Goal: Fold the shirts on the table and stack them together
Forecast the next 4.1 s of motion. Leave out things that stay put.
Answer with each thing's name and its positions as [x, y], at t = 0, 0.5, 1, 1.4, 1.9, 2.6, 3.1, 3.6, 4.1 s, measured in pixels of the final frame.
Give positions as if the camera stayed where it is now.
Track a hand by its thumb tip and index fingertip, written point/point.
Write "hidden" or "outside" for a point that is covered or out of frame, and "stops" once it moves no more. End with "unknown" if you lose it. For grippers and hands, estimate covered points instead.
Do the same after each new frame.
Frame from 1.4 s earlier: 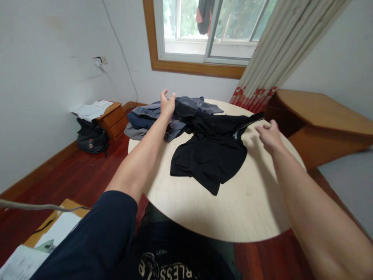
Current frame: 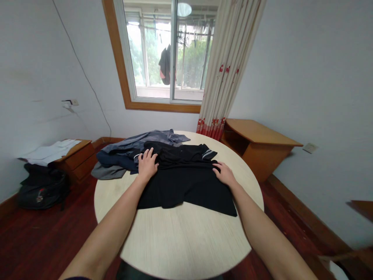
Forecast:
black polo shirt with striped cuffs: [185, 179] [184, 179] [184, 179] [184, 178] [183, 182] [185, 198] [185, 189] [184, 204] [186, 201]
left hand: [157, 164]/[158, 155] [160, 152]/[154, 148] [160, 159]/[157, 151] [156, 170]/[156, 163] [149, 185]/[151, 174] [164, 199]/[161, 187] [166, 214]/[174, 181] [170, 264]/[176, 204] [179, 174]/[177, 167]
right hand: [214, 169]/[212, 165] [204, 171]/[204, 166] [205, 171]/[204, 166] [211, 168]/[209, 163] [218, 184]/[212, 180] [220, 189]/[215, 181] [204, 176]/[204, 169] [210, 192]/[208, 182] [201, 172]/[201, 164]

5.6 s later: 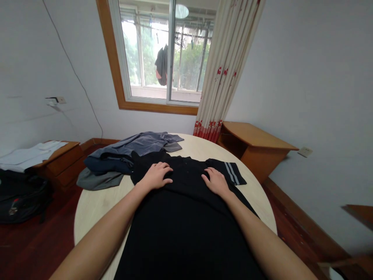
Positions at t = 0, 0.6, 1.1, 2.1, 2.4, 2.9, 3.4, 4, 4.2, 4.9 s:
left hand: [171, 179]/[173, 171] [167, 192]/[170, 179] [172, 174]/[169, 171] [169, 172]/[166, 167] [170, 173]/[165, 173] [167, 167]/[164, 169] [161, 167]/[162, 161] [168, 170]/[167, 157] [164, 167]/[164, 158] [164, 169]/[161, 168]
right hand: [203, 174]/[205, 170] [188, 160]/[188, 162] [186, 181]/[184, 174] [185, 160]/[182, 159] [189, 170]/[183, 168] [191, 157]/[187, 156] [189, 162]/[180, 151] [186, 166]/[183, 159] [188, 164]/[186, 160] [195, 154]/[196, 153]

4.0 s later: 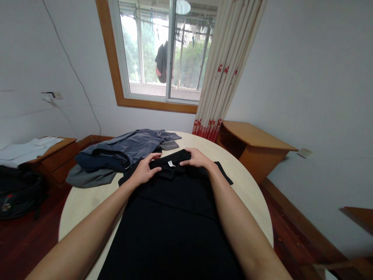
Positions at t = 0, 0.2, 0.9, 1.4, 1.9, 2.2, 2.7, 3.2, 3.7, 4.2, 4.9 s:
black polo shirt with striped cuffs: [175, 218] [175, 217] [175, 220] [175, 215] [181, 196] [179, 203] [182, 210] [182, 212] [179, 208] [179, 195] [179, 199]
left hand: [162, 168]/[161, 155] [158, 165]/[159, 155] [158, 167]/[155, 166] [150, 157]/[148, 159] [157, 134]/[157, 136] [158, 152]/[155, 147] [140, 168]/[136, 159] [128, 152]/[133, 151] [175, 165]/[170, 158] [176, 154]/[171, 148] [176, 159]/[173, 153]
right hand: [181, 165]/[178, 157] [183, 162]/[181, 158] [190, 152]/[191, 151] [200, 151]/[199, 148] [200, 137]/[202, 135] [198, 154]/[198, 149] [210, 170]/[207, 165] unknown

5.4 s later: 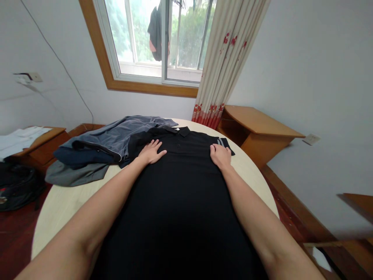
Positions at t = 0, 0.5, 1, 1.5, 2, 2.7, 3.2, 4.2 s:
black polo shirt with striped cuffs: [178, 194] [178, 208] [177, 210] [178, 209] [180, 207] [180, 220] [177, 210] [174, 190]
left hand: [166, 151]/[161, 143] [174, 178]/[171, 165] [175, 184]/[171, 170] [158, 187]/[157, 171] [151, 187]/[149, 171] [150, 202]/[148, 181] [176, 169]/[172, 158] [155, 143]/[153, 135]
right hand: [211, 146]/[211, 145] [196, 159]/[198, 154] [184, 171]/[186, 161] [203, 176]/[206, 165] [213, 175]/[216, 166] [217, 185]/[219, 173] [180, 165]/[182, 156] [194, 143]/[196, 139]

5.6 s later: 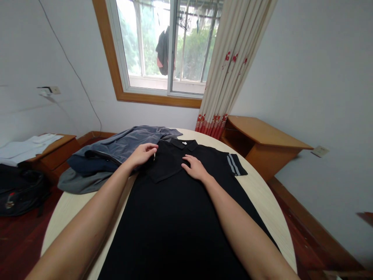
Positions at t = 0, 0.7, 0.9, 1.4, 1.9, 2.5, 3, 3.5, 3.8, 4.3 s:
black polo shirt with striped cuffs: [182, 208] [188, 210] [188, 211] [190, 216] [191, 214] [193, 206] [191, 203] [193, 205] stops
left hand: [159, 150]/[159, 147] [155, 159]/[157, 159] [157, 160]/[158, 164] [155, 179]/[156, 176] [154, 184]/[153, 178] [152, 183]/[155, 179] [151, 180]/[149, 182] [168, 185]/[170, 173] stops
right hand: [182, 164]/[182, 158] [189, 167]/[188, 161] [190, 168]/[189, 162] [191, 173]/[190, 166] [173, 157]/[170, 156] [169, 152]/[172, 153] [166, 150]/[172, 153] [160, 162]/[157, 156] [161, 157]/[162, 149] [163, 157]/[166, 149]

